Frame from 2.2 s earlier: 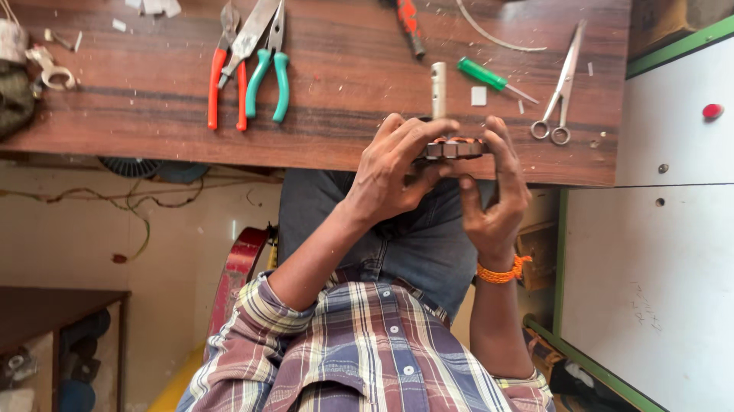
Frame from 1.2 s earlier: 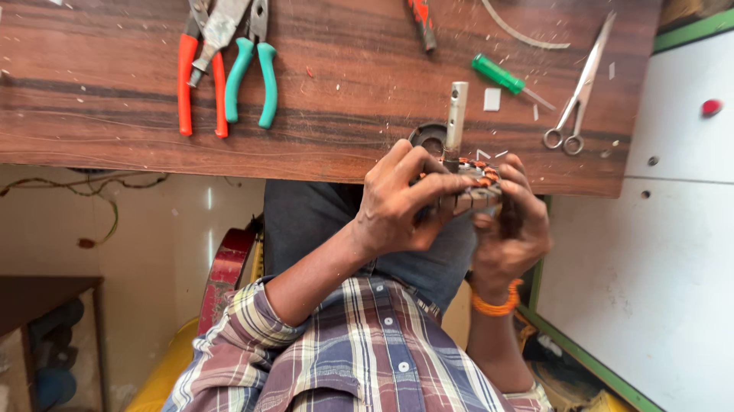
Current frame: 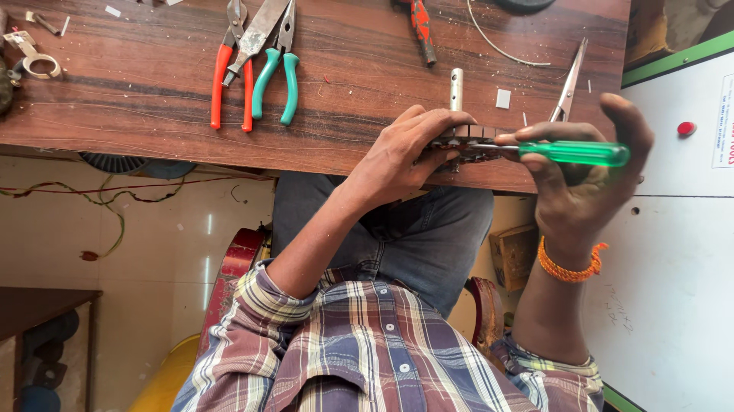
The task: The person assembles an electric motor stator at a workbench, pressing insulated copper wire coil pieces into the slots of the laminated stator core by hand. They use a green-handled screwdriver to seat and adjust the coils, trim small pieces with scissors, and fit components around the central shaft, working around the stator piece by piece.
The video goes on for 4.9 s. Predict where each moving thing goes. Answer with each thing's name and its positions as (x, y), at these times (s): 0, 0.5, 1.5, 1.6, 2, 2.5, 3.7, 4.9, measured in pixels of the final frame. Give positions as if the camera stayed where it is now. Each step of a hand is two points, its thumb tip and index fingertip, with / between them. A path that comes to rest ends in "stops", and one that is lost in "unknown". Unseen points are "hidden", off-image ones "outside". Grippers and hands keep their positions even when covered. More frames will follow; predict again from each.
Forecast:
motor stator with copper coils and shaft: (461, 142) (464, 145) (465, 152) (466, 152) (457, 150) (461, 148) (461, 148) (448, 129)
green-handled screwdriver: (548, 151) (522, 148) (551, 148) (550, 144) (546, 159) (544, 176) (541, 175) (494, 98)
left hand: (453, 156)/(469, 116) (461, 157)/(476, 117) (452, 164)/(470, 126) (453, 163)/(472, 123) (448, 158)/(466, 119) (469, 159)/(479, 127) (464, 162)/(480, 128) (449, 145)/(455, 112)
right hand: (524, 146)/(600, 106) (498, 152)/(549, 109) (527, 153)/(602, 106) (528, 151)/(604, 95) (519, 161)/(608, 113) (521, 170)/(586, 158) (526, 166)/(585, 162) (486, 143)/(477, 133)

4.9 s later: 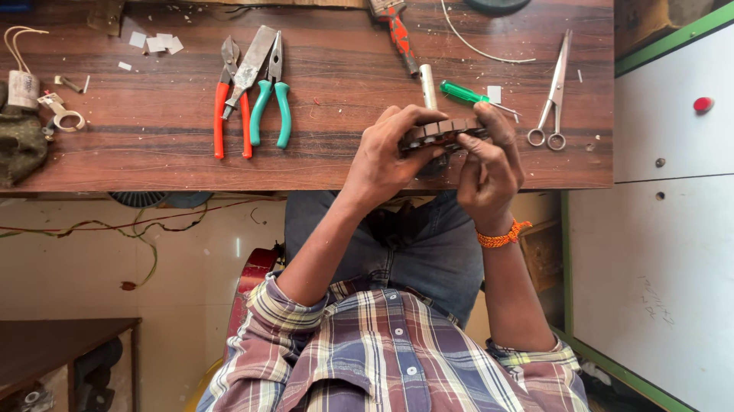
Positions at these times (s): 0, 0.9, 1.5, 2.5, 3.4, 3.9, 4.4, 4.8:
motor stator with copper coils and shaft: (440, 134) (445, 132) (436, 135) (445, 144) (417, 124) (405, 140) stops
small white insulation paper piece: hidden hidden hidden hidden hidden hidden (190, 140) (225, 166)
left hand: (440, 150)/(440, 117) (446, 150)/(457, 122) (410, 165)/(430, 141) (439, 169)/(442, 132) (431, 102)/(412, 44) (174, 49)/(140, 15) (214, 137)/(169, 114) (239, 184)/(221, 161)
right hand: (477, 144)/(465, 135) (464, 149)/(467, 149) (456, 145)/(459, 142) (452, 153)/(466, 156) (469, 101)/(454, 77) (524, 128)/(515, 104) (544, 116)/(570, 105) (568, 142)/(583, 132)

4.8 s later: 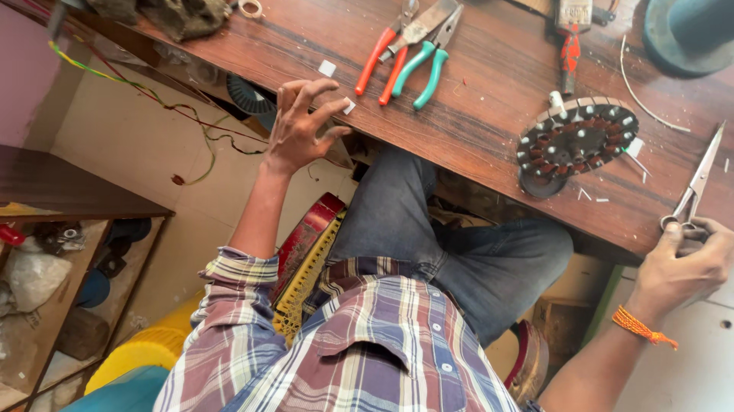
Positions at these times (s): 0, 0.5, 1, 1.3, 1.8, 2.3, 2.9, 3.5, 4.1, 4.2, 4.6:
steel scissors: (696, 188) (656, 291) (478, 254) (478, 254) (479, 253) (478, 252) (480, 256) (496, 250) (486, 262) (489, 263) (551, 271)
small white insulation paper piece: (349, 106) (398, 142) (483, 215) (483, 214) (481, 213) (479, 213) (481, 211) (486, 206) (489, 221) (494, 221) (503, 206)
left hand: (350, 128)/(349, 100) (392, 145)/(394, 129) (478, 209)/(482, 204) (478, 209)/(482, 206) (477, 208)/(478, 208) (476, 207)/(478, 207) (480, 203)/(481, 205) (483, 199)/(486, 202) (489, 213)/(487, 216) (495, 213)/(491, 214) (502, 201)/(505, 199)
right hand: (672, 227)/(694, 223) (631, 289)/(650, 270) (450, 314)/(442, 272) (454, 312)/(447, 273) (456, 312)/(449, 272) (456, 313)/(449, 274) (458, 313)/(451, 285) (468, 318)/(466, 268) (461, 323)/(456, 278) (463, 322)/(459, 278) (509, 310)/(514, 271)

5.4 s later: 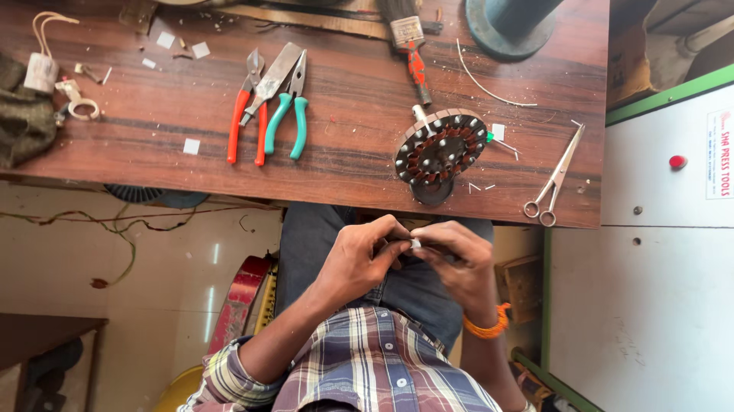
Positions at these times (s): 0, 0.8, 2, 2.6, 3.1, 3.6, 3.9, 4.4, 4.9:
small white insulation paper piece: (415, 244) (422, 258) (376, 259) (404, 245) (401, 249) (422, 236) (419, 237) (414, 249) (412, 273)
left hand: (403, 246)/(403, 239) (415, 261)/(413, 253) (323, 213)/(376, 210) (395, 255)/(392, 235) (397, 253)/(397, 247) (415, 238)/(413, 229) (413, 237)/(409, 231) (406, 251)/(406, 237) (407, 277)/(408, 261)
right hand: (419, 253)/(421, 237) (423, 255)/(429, 245) (397, 264)/(393, 258) (407, 249)/(412, 242) (406, 253)/(410, 249) (423, 236)/(432, 224) (419, 233)/(426, 228) (416, 244)/(427, 237) (420, 268)/(423, 263)

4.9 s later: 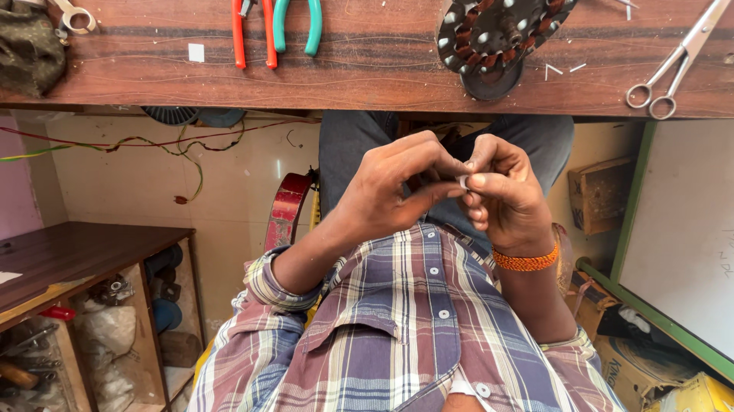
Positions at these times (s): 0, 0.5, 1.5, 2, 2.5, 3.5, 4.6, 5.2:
motor stator with copper coils and shaft: (505, 23) (505, 23) (533, 36) (528, 33) (534, 21) (547, 14) (545, 6) (531, 44)
small white insulation paper piece: (463, 182) (522, 151) (544, 55) (516, 88) (558, 29) hidden hidden hidden
left hand: (456, 188)/(458, 169) (484, 152)/(491, 108) (515, 54)/(536, 2) (512, 53)/(538, 6) (525, 34)/outside (547, 36)/outside (544, 16)/outside (523, 84)/(548, 17)
right hand: (475, 176)/(479, 170) (532, 151)/(528, 145) (532, 63)/(541, 69) (527, 69)/(536, 77) (563, 28)/(580, 25) (583, 31)/(586, 24) (572, 23)/(560, 5) (529, 63)/(574, 4)

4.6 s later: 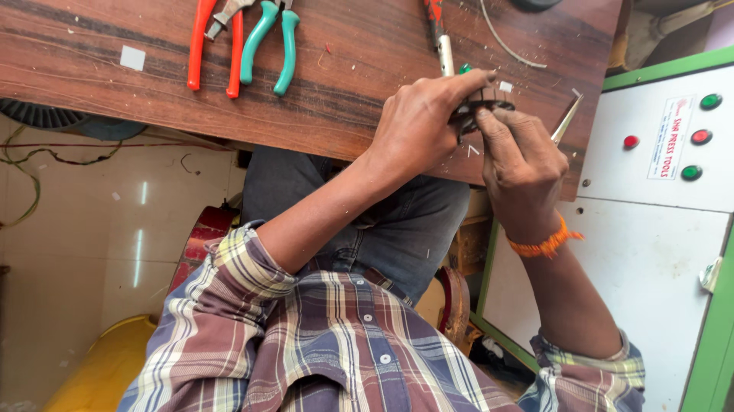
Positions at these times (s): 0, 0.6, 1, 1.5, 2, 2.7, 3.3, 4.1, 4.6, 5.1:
motor stator with copper coils and shaft: (475, 110) (467, 137) (452, 159) (441, 178) (440, 179) (437, 182) (449, 153) (448, 128) (453, 169) (456, 177)
green-handled screwdriver: (466, 70) (466, 70) (466, 70) (466, 70) (466, 70) (466, 70) (466, 70) (490, 94) (590, 145) (560, 237)
left hand: (468, 115)/(491, 75) (454, 163)/(478, 119) (448, 186)/(444, 133) (442, 204)/(433, 161) (432, 209)/(437, 170) (432, 212)/(430, 182) (438, 171)/(445, 130) (433, 145)/(456, 80) (437, 189)/(446, 156) (444, 202)/(447, 177)
right hand: (488, 126)/(485, 112) (463, 149)/(495, 115) (446, 174)/(461, 141) (439, 196)/(463, 168) (440, 201)/(458, 177) (440, 204)/(457, 188) (458, 164)/(477, 137) (513, 108)/(502, 91) (562, 135)/(589, 128) (540, 236)/(581, 223)

